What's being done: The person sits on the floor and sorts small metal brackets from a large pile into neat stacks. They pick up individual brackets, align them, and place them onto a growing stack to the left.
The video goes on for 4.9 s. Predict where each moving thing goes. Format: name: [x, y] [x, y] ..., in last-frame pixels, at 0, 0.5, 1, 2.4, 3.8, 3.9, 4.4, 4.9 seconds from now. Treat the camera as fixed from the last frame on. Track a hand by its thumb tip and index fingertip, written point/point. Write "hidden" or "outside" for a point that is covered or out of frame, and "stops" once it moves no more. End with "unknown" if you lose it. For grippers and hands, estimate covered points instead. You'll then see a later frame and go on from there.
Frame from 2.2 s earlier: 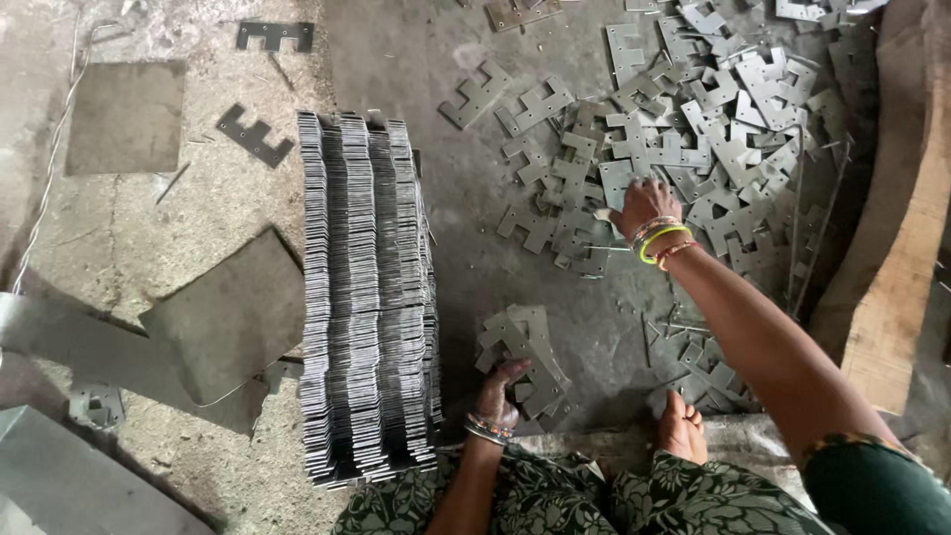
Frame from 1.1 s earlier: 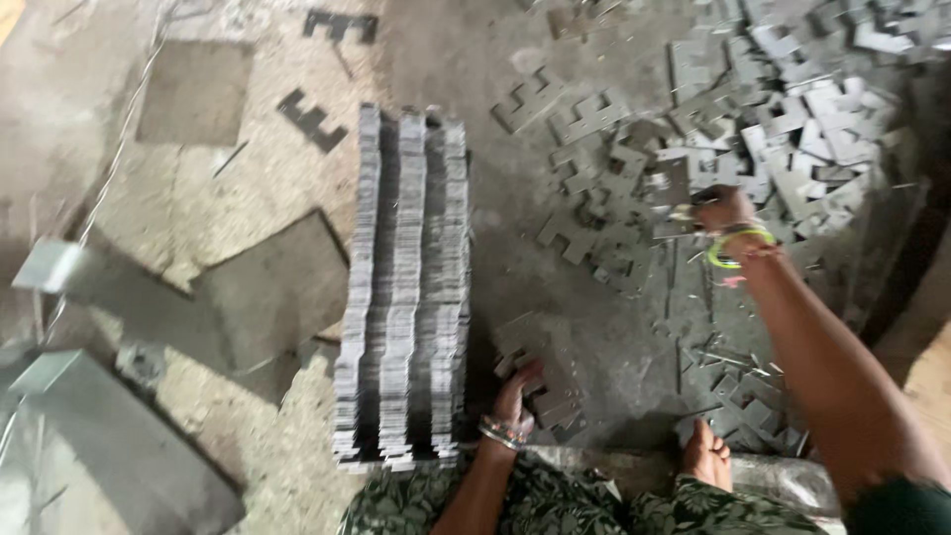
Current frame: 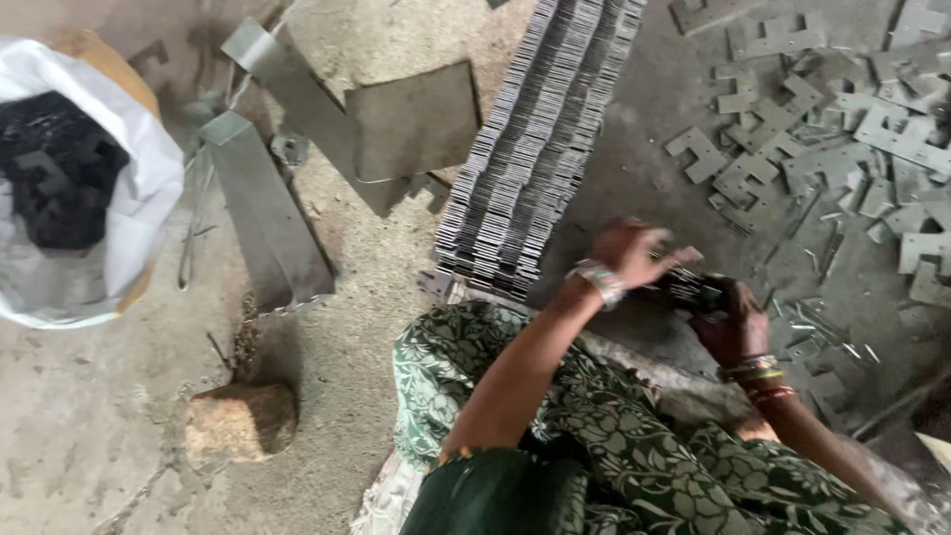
bunch of E-shaped metal plates: [692, 290] [683, 294] [666, 307] [658, 252] [637, 303] stops
small bundle of E-shaped metal plates: hidden hidden hidden hidden hidden hidden [556, 154] [537, 138]
left hand: [675, 239]/[670, 222] [687, 243]/[680, 232] [639, 244]/[635, 203] [490, 232]/[488, 217] [494, 196]/[471, 167] [506, 195]/[486, 171] [499, 187]/[483, 173] [497, 181]/[494, 154]
right hand: [689, 316]/[714, 282] [690, 305]/[742, 264] [694, 313]/[743, 268] [681, 274]/[701, 224] [550, 243]/[537, 196] [546, 228]/[534, 186] [601, 190]/[603, 160] [558, 183]/[561, 160]

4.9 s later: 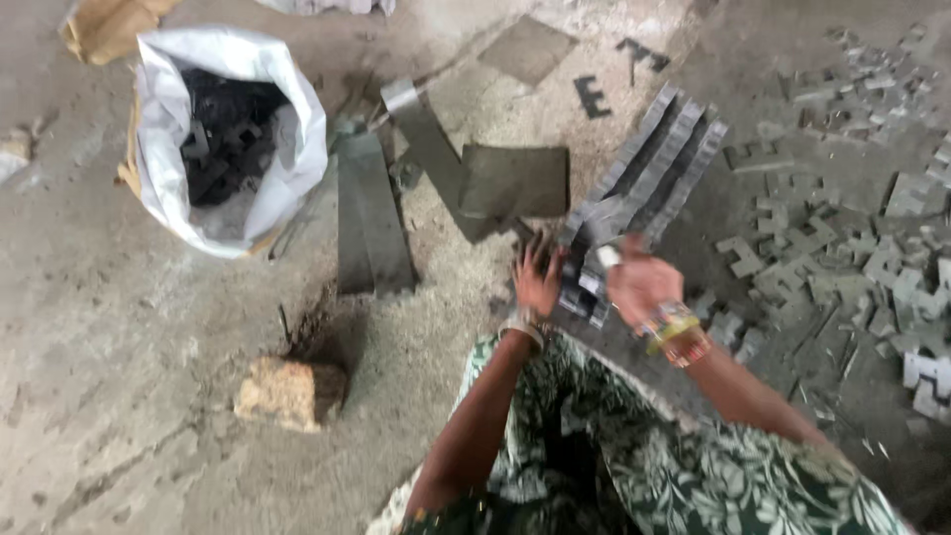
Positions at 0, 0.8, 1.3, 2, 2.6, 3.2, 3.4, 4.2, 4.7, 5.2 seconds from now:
small bundle of E-shaped metal plates: [606, 223] [627, 218] [653, 282] [598, 244] [715, 278] [714, 330] [711, 327] [617, 219] [630, 218] [594, 236]
left hand: [565, 249]/[569, 226] [568, 243]/[553, 216] [573, 234]/[563, 225] [574, 237]/[565, 213] [566, 244]/[558, 226] [542, 255]/[543, 249] [547, 249]/[550, 244] [567, 235]/[563, 215] [567, 236]/[566, 220] [570, 234]/[572, 219]
right hand: [616, 262]/[622, 245] [627, 255]/[640, 234] [633, 294]/[642, 284] [617, 271]/[635, 237] [710, 294]/[723, 275] [705, 367]/[714, 320] [702, 369]/[705, 329] [613, 261]/[640, 234] [615, 267]/[633, 257] [600, 277]/[619, 253]

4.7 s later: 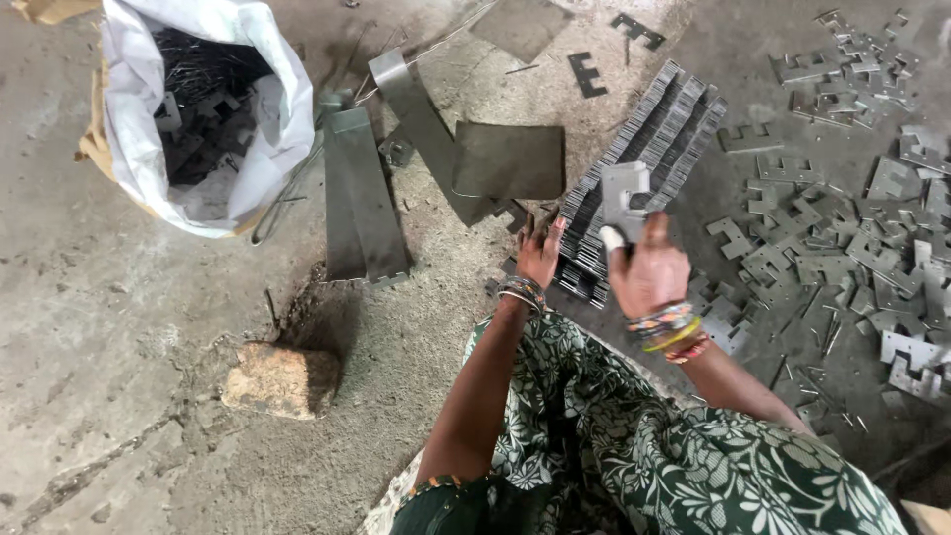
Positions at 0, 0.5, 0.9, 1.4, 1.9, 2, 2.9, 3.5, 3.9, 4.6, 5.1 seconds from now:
small bundle of E-shaped metal plates: [624, 199] [587, 218] [660, 282] [623, 242] [633, 224] [636, 202] [694, 286] [684, 314] [682, 318] [683, 319] [679, 337]
long metal strip with a bent end: [369, 193] [369, 193] [369, 193] [369, 193] [369, 193] [369, 193] [369, 193] [364, 182] [570, 96] [640, 167] [674, 155]
left hand: [561, 217]/[559, 202] [564, 215]/[565, 200] [570, 208]/[557, 200] [561, 212]/[530, 201] [560, 217]/[567, 199] [555, 214]/[566, 200] [550, 229]/[518, 202] [397, 256]/[405, 244] [513, 258]/[534, 242] [541, 290]/[572, 263] [589, 327]/[576, 259]
right hand: [608, 249]/[626, 238] [592, 259]/[612, 235] [642, 265]/[675, 262] [625, 282]/[650, 264] [633, 264]/[656, 239] [629, 252]/[661, 223] [692, 313]/[711, 298] [675, 350]/[694, 307] [665, 352]/[685, 303] [665, 355]/[679, 315] [668, 350]/[677, 326]

